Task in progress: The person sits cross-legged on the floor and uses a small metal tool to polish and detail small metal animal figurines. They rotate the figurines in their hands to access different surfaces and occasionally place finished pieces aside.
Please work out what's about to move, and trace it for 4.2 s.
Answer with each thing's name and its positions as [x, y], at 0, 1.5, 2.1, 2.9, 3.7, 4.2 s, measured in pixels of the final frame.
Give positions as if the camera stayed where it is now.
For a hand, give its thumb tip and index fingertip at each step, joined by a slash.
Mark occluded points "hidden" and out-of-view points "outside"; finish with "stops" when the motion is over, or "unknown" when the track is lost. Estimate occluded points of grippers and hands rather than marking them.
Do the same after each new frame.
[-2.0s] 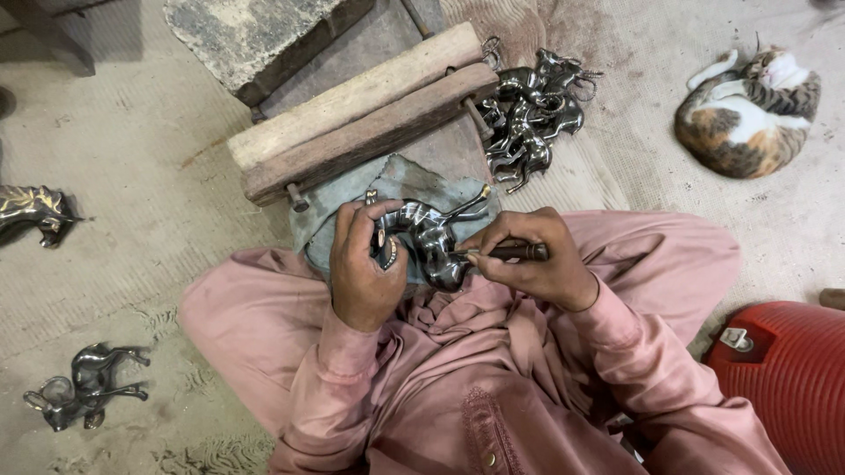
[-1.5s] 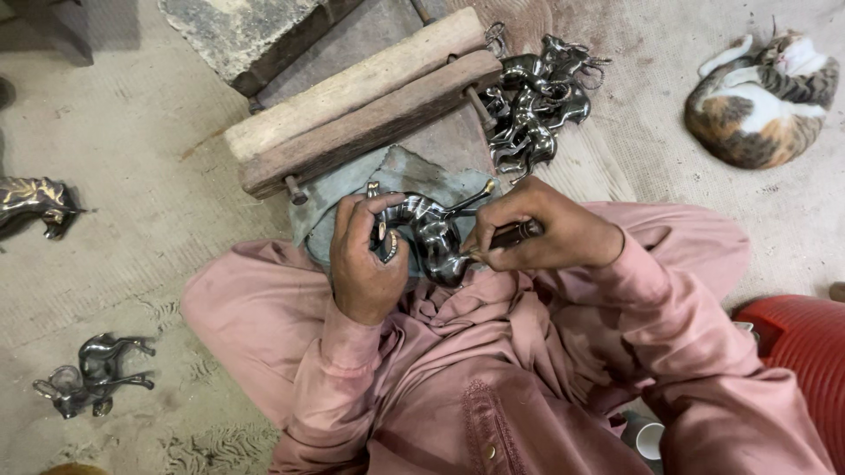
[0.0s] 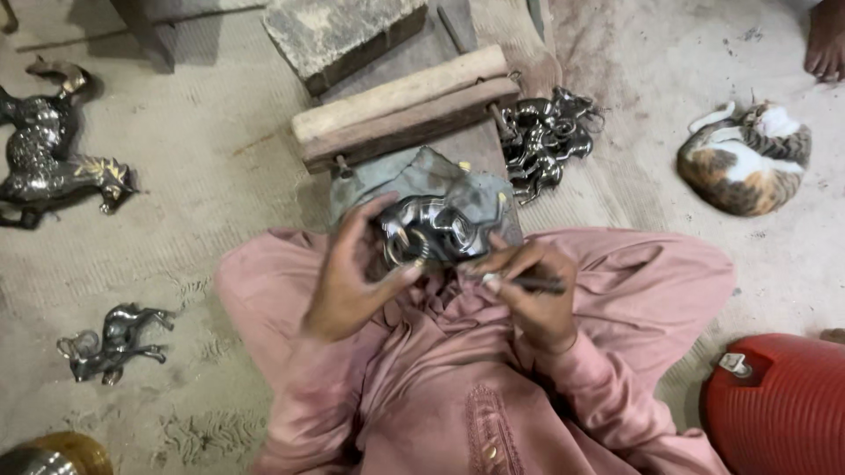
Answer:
dark metal ram figurine with gold horns and hooves: [433, 230] [437, 257] [436, 264] [436, 263] [441, 245] [444, 227]
small metal scraping tool with dark handle: [523, 281] [513, 232] [506, 236] [510, 232] [534, 250] [536, 224]
left hand: [421, 269]/[398, 198] [417, 281]/[429, 254] [427, 293]/[433, 259] [430, 295]/[427, 256] [422, 276]/[427, 232] [427, 236]/[430, 205]
right hand: [491, 278]/[502, 278] [496, 235]/[502, 225] [485, 237]/[493, 226] [492, 248]/[497, 244] [516, 257]/[520, 245] [517, 227]/[522, 218]

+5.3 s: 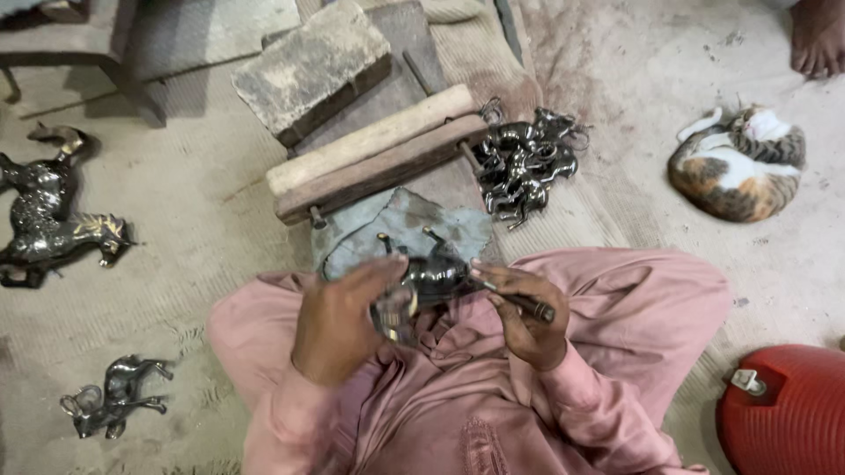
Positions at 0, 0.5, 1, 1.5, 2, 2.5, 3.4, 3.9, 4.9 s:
dark metal ram figurine with gold horns and hooves: [420, 281] [416, 307] [415, 307] [415, 306] [416, 303] [416, 297] [417, 282] [426, 270] [418, 242]
small metal scraping tool with dark handle: [515, 300] [483, 274] [484, 269] [483, 262] [494, 270] [502, 274] [513, 267] [515, 254] [513, 248]
left hand: [407, 299]/[404, 264] [402, 330]/[405, 302] [408, 333]/[405, 301] [400, 330]/[404, 300] [411, 337]/[404, 296] [413, 336]/[401, 285] [410, 308]/[399, 267] [405, 290]/[402, 254] [409, 246]/[394, 232]
right hand: [492, 296]/[502, 286] [463, 283]/[466, 270] [462, 283]/[461, 283] [461, 283]/[467, 283] [478, 286]/[480, 283] [484, 284]/[485, 274] [492, 276]/[495, 263] [491, 259]/[496, 250] [495, 252]/[500, 243]

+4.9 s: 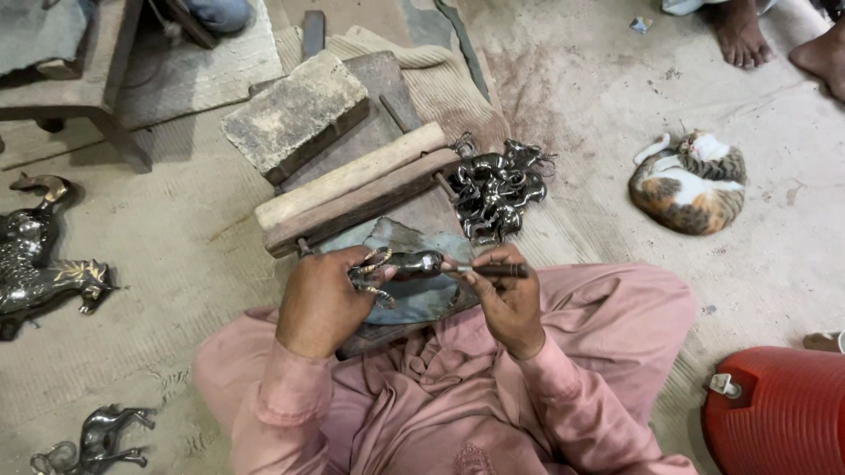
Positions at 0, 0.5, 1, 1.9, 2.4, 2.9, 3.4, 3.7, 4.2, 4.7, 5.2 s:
small metal scraping tool with dark handle: [490, 269] [502, 269] [486, 258] [484, 255] [480, 268] [474, 280] [474, 278] [498, 282] [491, 267] [490, 270] [479, 273]
left hand: [393, 273]/[378, 260] [382, 256]/[369, 238] [372, 250]/[358, 229] [366, 238]/[355, 233] [368, 228]/[350, 218] [369, 224]/[350, 214] [367, 230]/[352, 215] [375, 263]/[360, 268] [380, 265]/[360, 275] [380, 258]/[359, 268] [366, 243]/[349, 226]
right hand: [474, 274]/[478, 266] [483, 270]/[492, 261] [466, 264]/[475, 251] [464, 260]/[472, 249] [458, 268]/[470, 260] [455, 278]/[465, 272] [454, 276]/[457, 267] [475, 286]/[484, 275] [469, 272]/[474, 260] [469, 280]/[472, 266] [456, 272]/[464, 264]

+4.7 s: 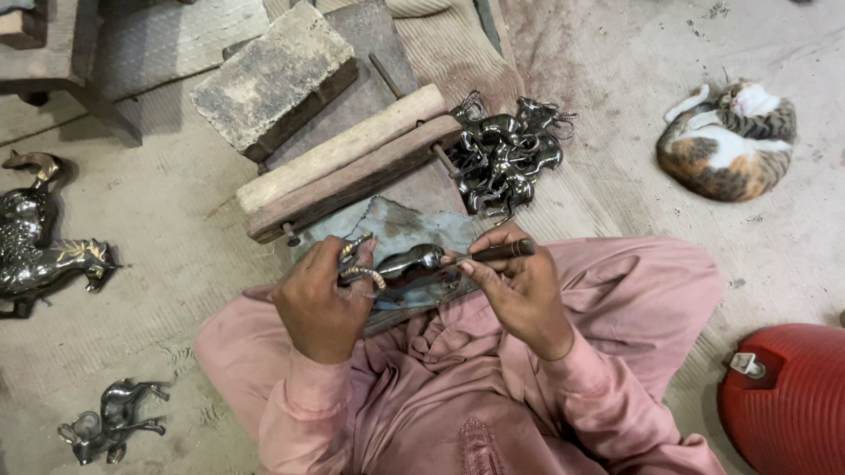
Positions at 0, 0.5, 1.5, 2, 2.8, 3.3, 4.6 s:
dark metal ram figurine with gold horns and hooves: [400, 267] [390, 250] [389, 242] [389, 240] [388, 256] [378, 287] [401, 284]
small metal scraping tool with dark handle: [492, 253] [481, 257] [473, 260] [469, 271] [478, 292] [461, 266] [463, 265]
left hand: [369, 244]/[346, 255] [357, 224]/[336, 207] [359, 208]/[333, 193] [359, 208]/[333, 192] [351, 268]/[327, 240] [366, 324]/[334, 301] [384, 315]/[373, 335]
right hand: [469, 264]/[473, 249] [454, 255]/[463, 247] [450, 252]/[459, 248] [442, 264]/[458, 259] [456, 297]/[468, 286] [440, 267]/[451, 256] [437, 262]/[446, 253]

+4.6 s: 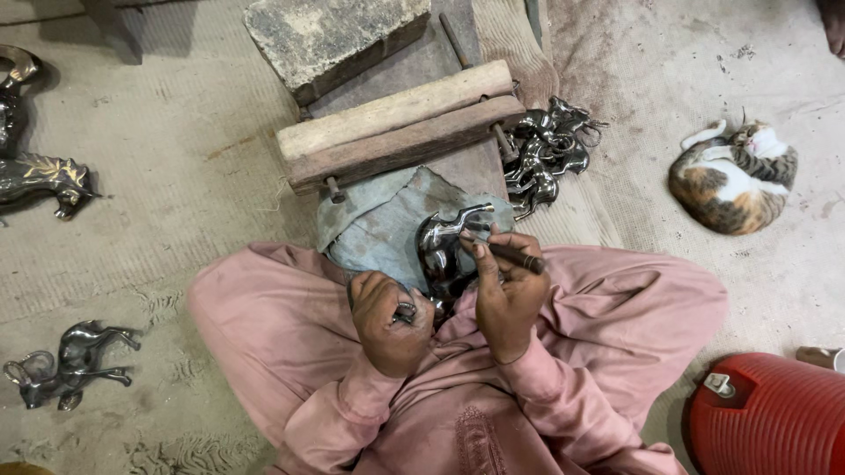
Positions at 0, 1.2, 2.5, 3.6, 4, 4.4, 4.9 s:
small metal scraping tool with dark handle: [506, 252] [501, 260] [489, 281] [511, 272] [503, 278] [504, 274] [504, 284]
right hand: [478, 245]/[489, 237] [476, 263]/[484, 254] [489, 294]/[482, 276] [484, 257]/[496, 263] [476, 269]/[492, 277] [474, 269]/[495, 270] [481, 286]/[494, 281]

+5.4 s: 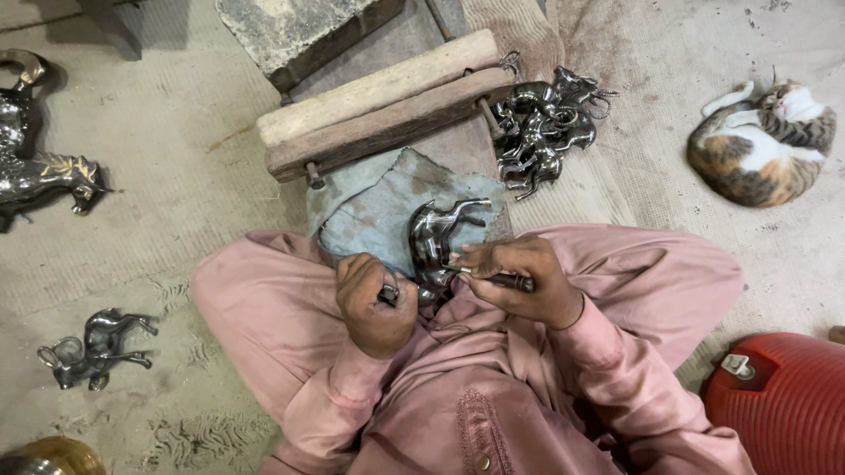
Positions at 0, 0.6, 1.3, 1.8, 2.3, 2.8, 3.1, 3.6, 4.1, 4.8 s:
dark metal ram figurine with gold horns and hooves: [432, 251] [432, 252] [428, 249] [422, 232] [433, 246] [428, 242] [427, 242] [430, 242] stops
small metal scraping tool with dark handle: [495, 277] [487, 264] [474, 332] [498, 257] [517, 242] [496, 227] [504, 225] [512, 224] [517, 238] [526, 281]
left hand: [401, 276]/[388, 290] [399, 273]/[390, 289] [407, 254]/[391, 278] [423, 260]/[419, 258] [439, 222]/[426, 217] [430, 221]/[425, 208] [432, 222]/[425, 215] [430, 215]/[424, 214] stops
right hand: [471, 284]/[483, 280] [478, 285]/[484, 277] [448, 333]/[462, 328] [476, 250]/[491, 244] [494, 246]/[494, 234] [477, 230]/[482, 218] [479, 230]/[488, 218] [485, 234]/[489, 225] [492, 249]/[500, 236] [499, 277]/[505, 269]

